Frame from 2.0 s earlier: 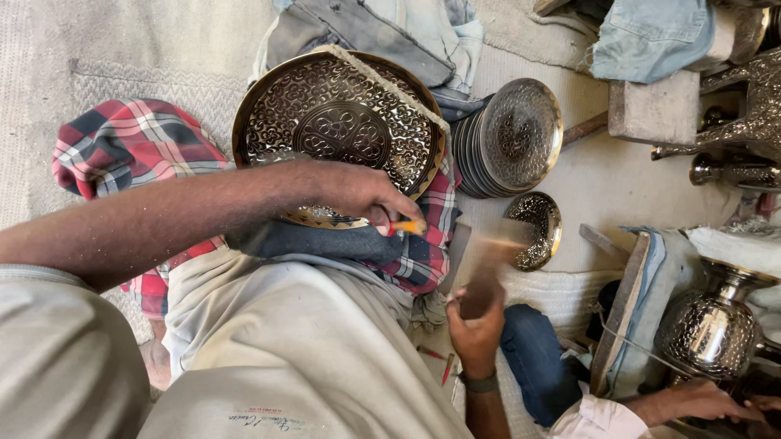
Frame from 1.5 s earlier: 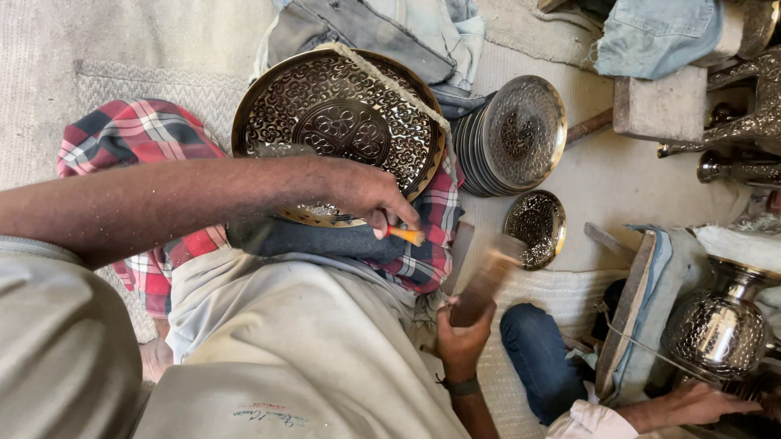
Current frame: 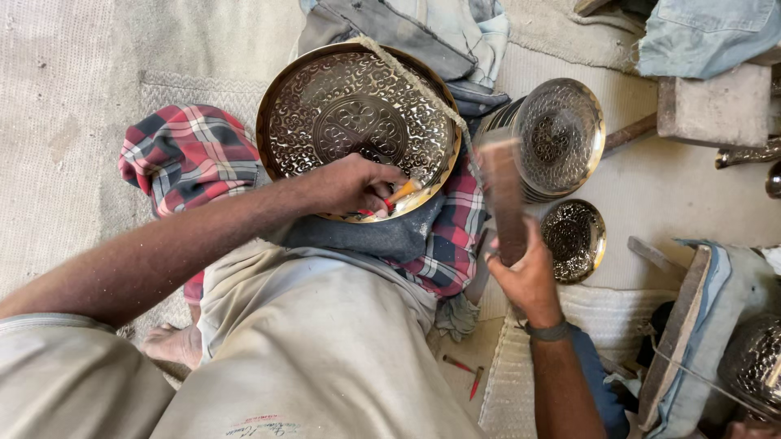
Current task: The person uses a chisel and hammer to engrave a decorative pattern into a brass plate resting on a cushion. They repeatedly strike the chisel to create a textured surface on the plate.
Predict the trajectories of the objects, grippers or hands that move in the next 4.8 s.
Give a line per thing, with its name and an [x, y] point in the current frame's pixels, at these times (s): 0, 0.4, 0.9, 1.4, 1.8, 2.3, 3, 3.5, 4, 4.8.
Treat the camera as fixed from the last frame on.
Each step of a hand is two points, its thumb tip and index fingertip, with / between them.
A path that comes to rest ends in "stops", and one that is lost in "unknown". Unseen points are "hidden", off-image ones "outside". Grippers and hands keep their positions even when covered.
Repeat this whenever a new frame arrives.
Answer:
orange and red chisel: [398, 195] [396, 196] [391, 243] [387, 241] [386, 221] [387, 201] [370, 176] [416, 191] [407, 211] [400, 223]
wooden hammering stick: [506, 219] [509, 220] [439, 288] [479, 297] [472, 275] [464, 237] [433, 205] [473, 248] [525, 272] [478, 267]
left hand: [382, 215]/[406, 184] [379, 213]/[406, 183] [368, 245]/[408, 244] [364, 244]/[403, 246] [366, 229]/[405, 220] [363, 210]/[398, 191] [357, 191]/[372, 170] [398, 211]/[429, 179] [385, 225]/[426, 211] [377, 229]/[422, 226]
right hand: [488, 253]/[506, 215] [480, 264]/[497, 231] [436, 318]/[460, 296] [440, 309]/[470, 294] [436, 302]/[458, 278] [444, 277]/[465, 242] [457, 246]/[465, 202] [450, 282]/[482, 250] [470, 283]/[489, 274] [462, 287]/[484, 260]

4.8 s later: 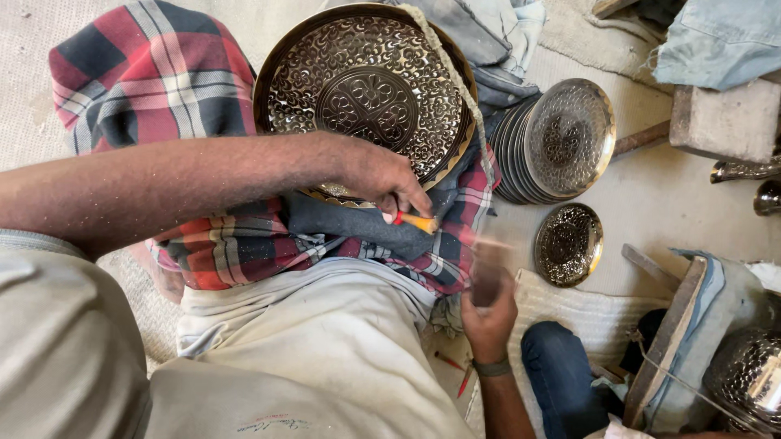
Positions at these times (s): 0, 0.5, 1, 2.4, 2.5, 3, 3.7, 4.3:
orange and red chisel: [415, 221] [414, 212] [406, 191] [421, 204] [420, 206] [415, 204] [408, 175] [427, 187]
wooden hammering stick: [487, 271] [501, 264] [465, 228] [504, 261] [488, 250] [475, 247] [514, 216] [488, 228]
left hand: [391, 225]/[437, 225] [393, 223]/[432, 214] [381, 202]/[417, 177] [400, 213]/[439, 202] [399, 214]/[441, 206] [392, 209]/[435, 204] [381, 193]/[419, 164] [406, 202]/[444, 177]
right hand: [469, 290]/[494, 264] [466, 285]/[492, 264] [474, 277]/[490, 240] [480, 278]/[508, 252] [472, 278]/[498, 252] [467, 280]/[490, 248] [482, 250]/[506, 222] [470, 273]/[493, 239]

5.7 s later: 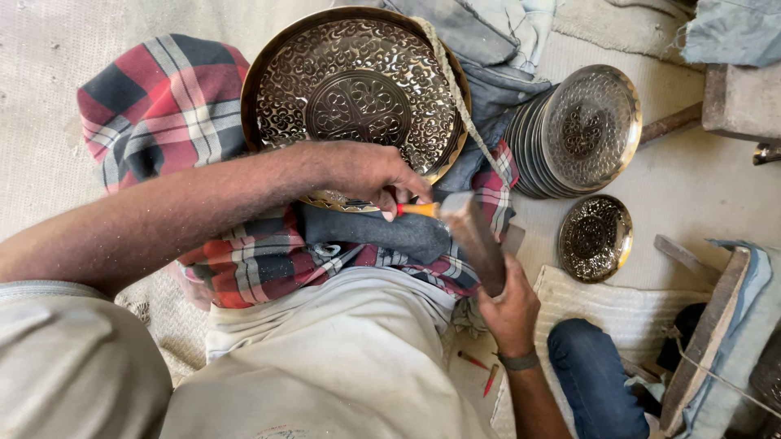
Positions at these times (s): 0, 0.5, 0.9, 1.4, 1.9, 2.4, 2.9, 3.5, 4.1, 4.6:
large engraved brass plate: [356, 107] [356, 107] [356, 107] [410, 100] [418, 95] [418, 95] [418, 95] [420, 102] [419, 104] [409, 104]
orange and red chisel: [416, 210] [410, 181] [406, 174] [333, 27] outside [405, 146] [361, 92] [333, 71] [333, 76] [429, 147]
wooden hammering stick: [477, 246] [517, 209] [517, 194] [531, 99] [596, 31] [555, 144] [519, 222] [470, 316] [470, 316] [480, 327]
beige rope: [453, 85] [453, 85] [453, 85] [453, 85] [494, 6] [463, 69] stops
left hand: [396, 216]/[434, 206] [385, 199]/[419, 169] [391, 199]/[413, 163] [337, 67]/[327, 18] outside [400, 155]/[414, 119] [358, 112]/[355, 77] [338, 85]/[317, 86] [342, 100]/[321, 77] [438, 171]/[432, 134]
right hand: [480, 285]/[500, 251] [492, 250]/[512, 215] [501, 241]/[515, 198] [477, 148]/[522, 105] [530, 94]/[575, 35] [500, 170]/[536, 136] [489, 240]/[514, 218] [524, 207]/[522, 197] [517, 199]/[515, 190] [486, 273]/[496, 261]

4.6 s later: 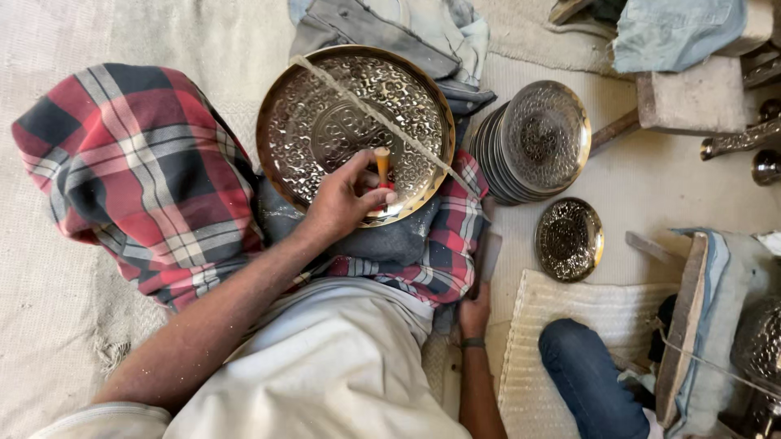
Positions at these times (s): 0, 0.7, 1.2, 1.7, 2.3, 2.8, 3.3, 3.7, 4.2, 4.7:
wooden hammering stick: [460, 341] [489, 162] [518, 186] [512, 196] [488, 184] [479, 192] [481, 158] [518, 114] [513, 87] [546, 168]
beige rope: [376, 116] [376, 116] [376, 116] [376, 116] [376, 116] [376, 116] [376, 116] [376, 128] [380, 82] [389, 93]
right hand: [463, 286]/[473, 272] [509, 205]/[512, 152] [527, 214]/[518, 164] [519, 222]/[527, 168] [507, 237]/[515, 187] [502, 241]/[508, 194] [446, 191]/[475, 164] [468, 167]/[484, 123] [470, 117]/[496, 85] [496, 217]/[519, 192]

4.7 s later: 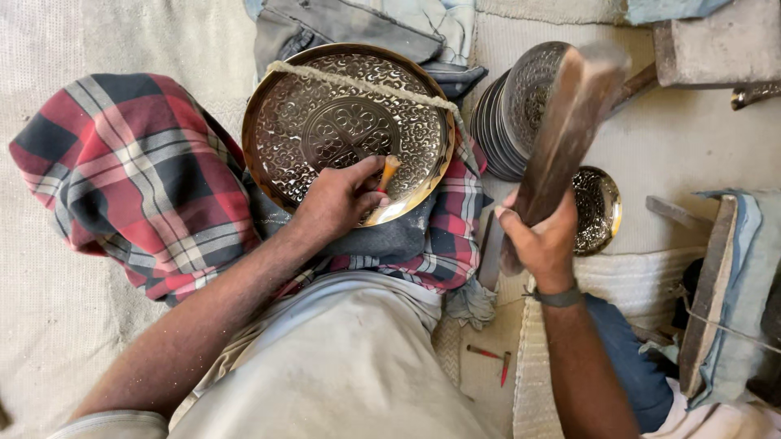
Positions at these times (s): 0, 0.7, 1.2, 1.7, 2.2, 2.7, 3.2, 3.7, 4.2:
orange and red chisel: [387, 174] [387, 178] [383, 179] [380, 184] [378, 187] [376, 190] [371, 193] [364, 197] [362, 199]
wooden hammering stick: [555, 159] [528, 178] [533, 180] [535, 193] [535, 203] [525, 212] [496, 221] [462, 230] [440, 239]
left hand: [387, 202]/[385, 166] [387, 206]/[384, 170] [379, 208]/[378, 173] [376, 212]/[378, 175] [370, 215]/[374, 180] [365, 214]/[375, 177] [358, 214]/[372, 178] [356, 219]/[370, 185] [351, 221]/[366, 190]
right hand: [506, 207]/[531, 179] [497, 230]/[515, 187] [491, 233]/[508, 197] [487, 240]/[509, 212] [482, 246]/[497, 227] [475, 256]/[497, 224] [465, 267]/[481, 237] [451, 272]/[464, 237] [447, 286]/[462, 247]

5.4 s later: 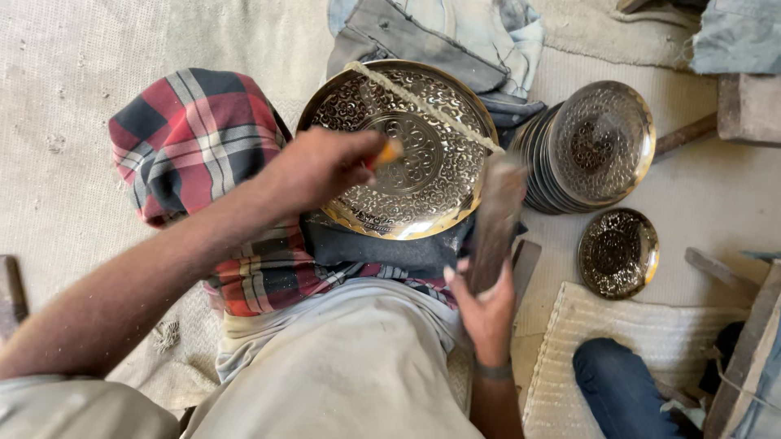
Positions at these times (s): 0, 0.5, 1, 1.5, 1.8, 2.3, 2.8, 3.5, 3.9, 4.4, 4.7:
large engraved brass plate: [397, 150] [387, 148] [379, 148] [379, 148] [379, 148] [379, 148] [379, 148] [379, 148] [391, 152] [383, 148] [383, 148]
orange and red chisel: [383, 155] [366, 185] [418, 233] [413, 256] [405, 263] [406, 254] [406, 234] [404, 217] [400, 200] [433, 222] [431, 250]
wooden hammering stick: [493, 226] [499, 134] [496, 298] [496, 304] [463, 303] [509, 306] [486, 273] [468, 253] [513, 125] [531, 258] [525, 308]
left hand: [373, 177]/[385, 154] [371, 215]/[367, 180] [398, 246]/[436, 223] [389, 265]/[434, 258] [383, 268]/[428, 266] [382, 263]/[425, 252] [383, 249]/[421, 229] [383, 231]/[411, 200] [390, 227]/[407, 188] [416, 244]/[451, 219] [410, 256]/[448, 250]
right hand: [448, 270]/[477, 244] [464, 190]/[504, 159] [467, 335]/[499, 310] [469, 334]/[501, 310] [467, 334]/[501, 314] [463, 330]/[490, 306] [465, 316]/[489, 284] [479, 293]/[493, 261] [469, 182]/[509, 146] [489, 292]/[516, 272] [482, 326]/[512, 302]

